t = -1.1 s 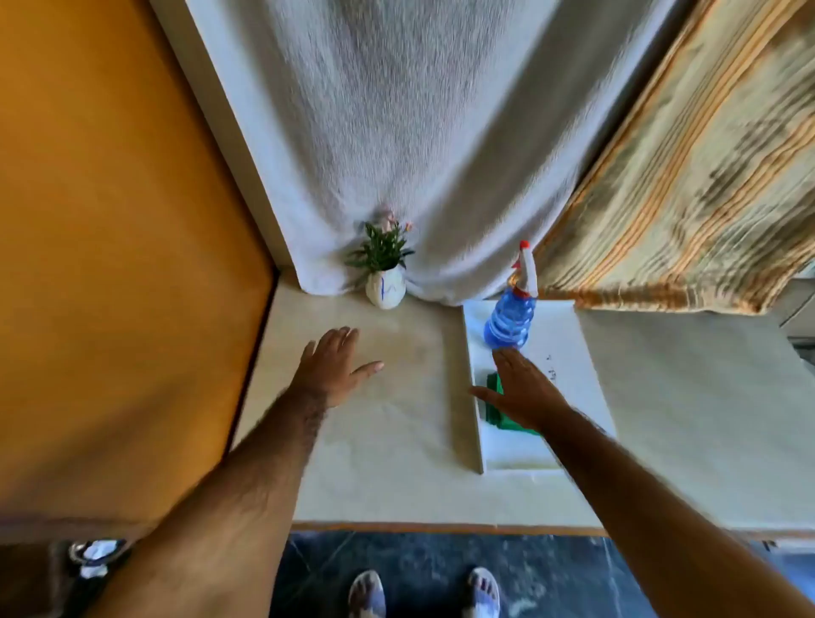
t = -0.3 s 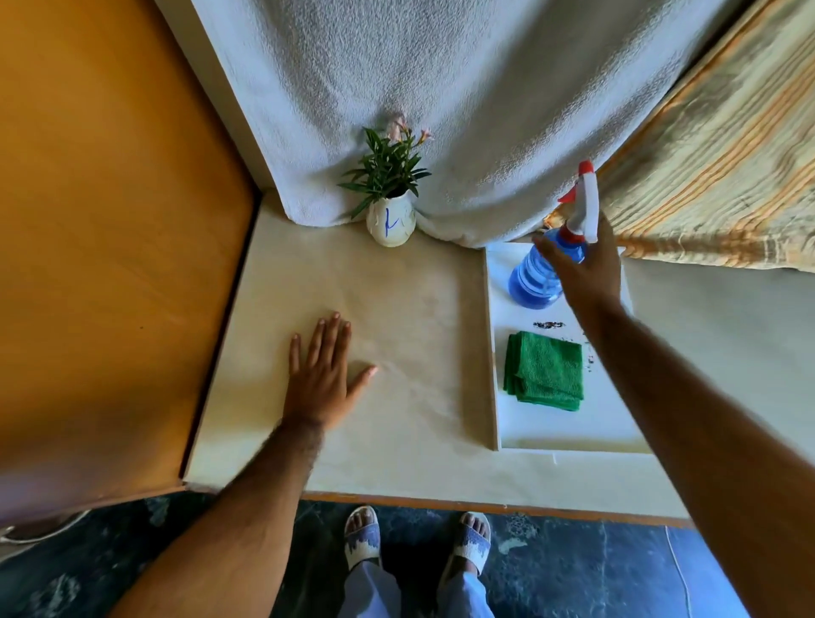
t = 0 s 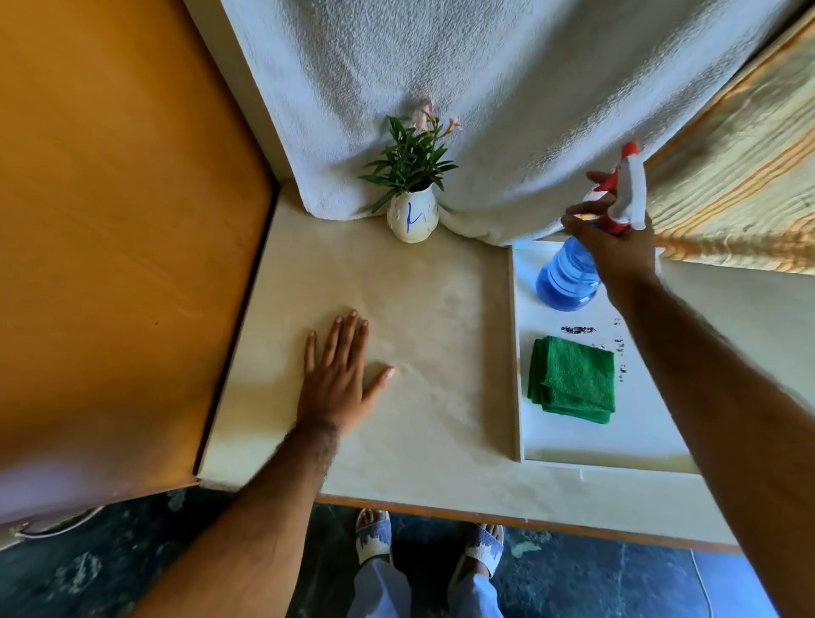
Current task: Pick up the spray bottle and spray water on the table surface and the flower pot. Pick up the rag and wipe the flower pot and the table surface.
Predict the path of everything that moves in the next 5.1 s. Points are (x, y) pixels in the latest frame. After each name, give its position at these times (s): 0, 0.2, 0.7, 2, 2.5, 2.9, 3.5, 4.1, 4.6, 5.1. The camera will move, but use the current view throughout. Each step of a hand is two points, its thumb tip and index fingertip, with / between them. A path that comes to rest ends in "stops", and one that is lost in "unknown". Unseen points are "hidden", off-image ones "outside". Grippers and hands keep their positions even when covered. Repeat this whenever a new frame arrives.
blue spray bottle: (585, 257) (582, 257) (465, 307) (563, 232) (572, 251) (582, 248) stops
green rag: (573, 378) (573, 378) (573, 378) (573, 378) (573, 378) (573, 378) (552, 351) (401, 232) (394, 251) (385, 229)
right hand: (568, 223)/(585, 199) (580, 213)/(589, 195) (427, 255)/(436, 252) (566, 195)/(574, 160) (563, 204)/(582, 199) (535, 388)/(575, 332) (564, 375)/(546, 324) (412, 244)/(387, 232) (421, 262)/(381, 256) (392, 241)/(374, 244)

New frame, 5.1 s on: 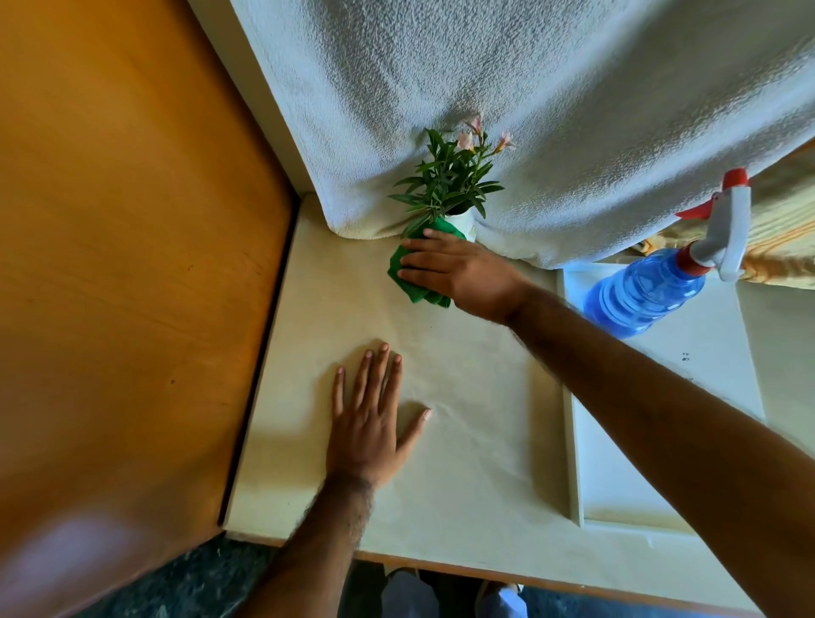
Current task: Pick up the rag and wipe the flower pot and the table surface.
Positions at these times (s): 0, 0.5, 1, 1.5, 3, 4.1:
green rag: (427, 261) (432, 283) (449, 263) (454, 292) (428, 283) (637, 404)
right hand: (433, 273)/(411, 273) (452, 295)/(417, 292) (450, 280)/(431, 273) (473, 307)/(442, 294) (443, 304)/(419, 295) (656, 430)/(629, 380)

